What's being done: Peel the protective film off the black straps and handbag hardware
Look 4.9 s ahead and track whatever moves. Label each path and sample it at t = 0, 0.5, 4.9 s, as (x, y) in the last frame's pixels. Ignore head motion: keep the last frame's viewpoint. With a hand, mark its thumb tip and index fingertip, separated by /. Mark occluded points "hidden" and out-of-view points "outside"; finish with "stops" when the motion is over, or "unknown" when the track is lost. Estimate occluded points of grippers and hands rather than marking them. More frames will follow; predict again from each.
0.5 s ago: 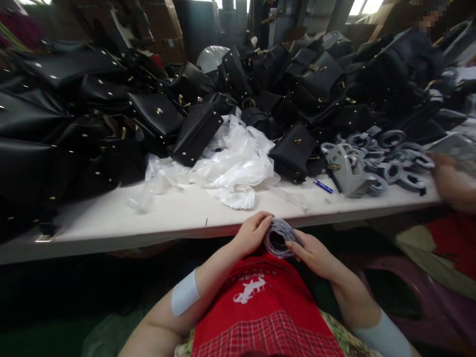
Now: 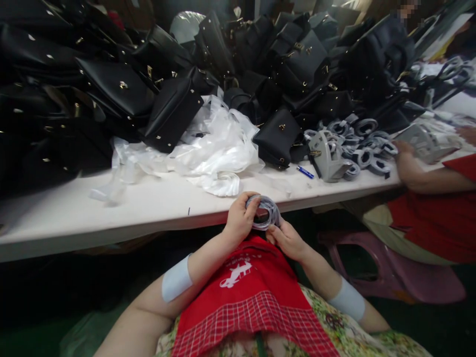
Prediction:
black strap in protective film: (263, 212) (266, 254) hidden
left hand: (259, 199)/(261, 200) (270, 237)/(273, 222) unknown
right hand: (267, 224)/(264, 227) (269, 250)/(271, 252) (179, 141)/(189, 139)

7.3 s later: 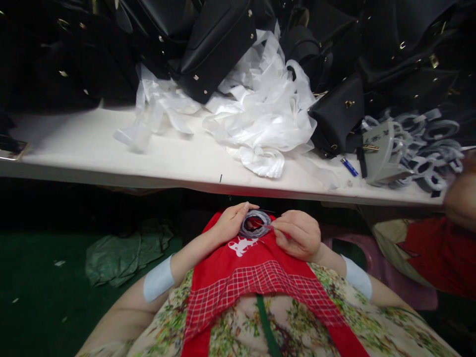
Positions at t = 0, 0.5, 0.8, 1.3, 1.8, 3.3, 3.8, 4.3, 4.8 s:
black strap in protective film: (255, 223) (252, 226) (257, 227) (263, 229) (263, 228) (244, 240) (248, 232) (291, 186) hidden
small strip of white film: (273, 226) (258, 216) (258, 213) (262, 217) (262, 217) (252, 236) (253, 225) (284, 190) hidden
left hand: (250, 204)/(259, 209) (250, 208)/(261, 211) (259, 217)/(262, 221) (263, 220)/(266, 226) (263, 219)/(263, 225) (250, 236)/(258, 238) (254, 224)/(262, 219) (294, 190)/(285, 180) unknown
right hand: (276, 232)/(270, 232) (262, 226)/(255, 221) (262, 209)/(260, 212) (262, 210)/(260, 215) (265, 210)/(263, 214) (258, 234)/(251, 233) (268, 231)/(259, 224) (403, 187)/(397, 182) (410, 162)/(400, 166)

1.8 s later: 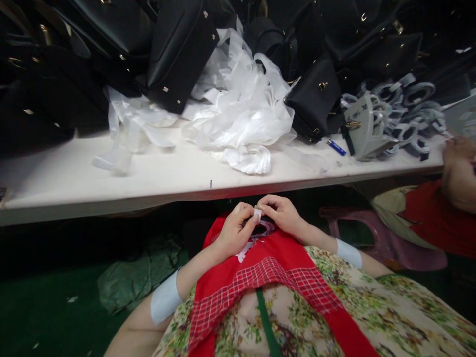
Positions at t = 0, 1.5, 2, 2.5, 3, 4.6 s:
black strap in protective film: (260, 225) (242, 240) (244, 232) (277, 178) hidden (275, 186)
small strip of white film: (257, 214) (250, 235) (249, 224) (272, 184) hidden (275, 193)
left hand: (258, 216)/(259, 222) (247, 236)/(256, 236) (249, 223)/(256, 216) (280, 182)/(272, 174) unknown
right hand: (259, 206)/(258, 211) (256, 232)/(249, 232) (264, 227)/(253, 222) (388, 157)/(382, 153) (393, 131)/(384, 137) (278, 197)/(280, 205)

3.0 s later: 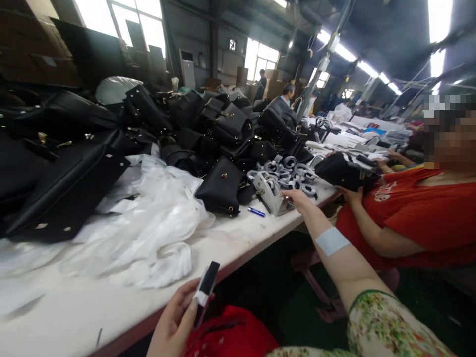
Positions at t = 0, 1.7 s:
right hand: (282, 194)/(281, 197) (192, 320)/(207, 324)

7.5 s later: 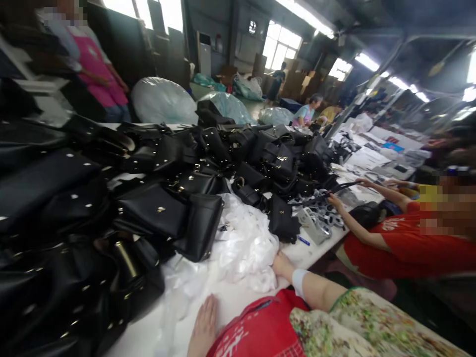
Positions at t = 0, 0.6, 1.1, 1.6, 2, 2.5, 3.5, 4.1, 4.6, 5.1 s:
heap of white plastic film: (242, 243) (242, 243) (245, 244) (244, 248) (244, 246) (243, 243) (240, 246) (231, 245) (237, 250) (240, 247)
left hand: (215, 321)/(216, 301) (210, 307)/(217, 290) (231, 256)/(231, 236) (241, 223)/(238, 218) (234, 246)/(232, 245) (232, 251)/(230, 245) (232, 250)/(227, 243) (219, 259)/(217, 242) (225, 255)/(223, 249) (228, 259)/(224, 248)

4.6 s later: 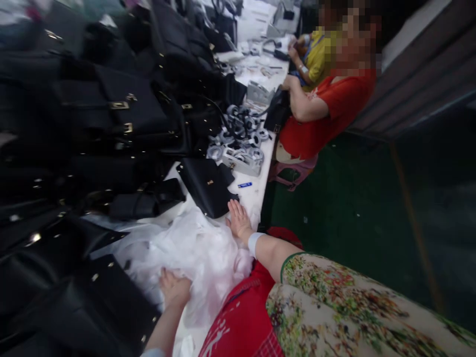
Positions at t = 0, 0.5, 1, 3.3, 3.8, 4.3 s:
small black handbag with strap: (140, 203) (140, 203) (127, 210) outside (85, 31) (85, 31)
small plain black handbag: (119, 174) (119, 174) (119, 174) (119, 174) (116, 180) (137, 188)
left hand: (182, 282)/(177, 275) (178, 306)/(166, 298) (178, 335)/(172, 323) unknown
right hand: (227, 220)/(230, 204) (233, 218)/(226, 204) (148, 221)/(137, 198) outside (134, 188)/(119, 172) (158, 199)/(149, 195)

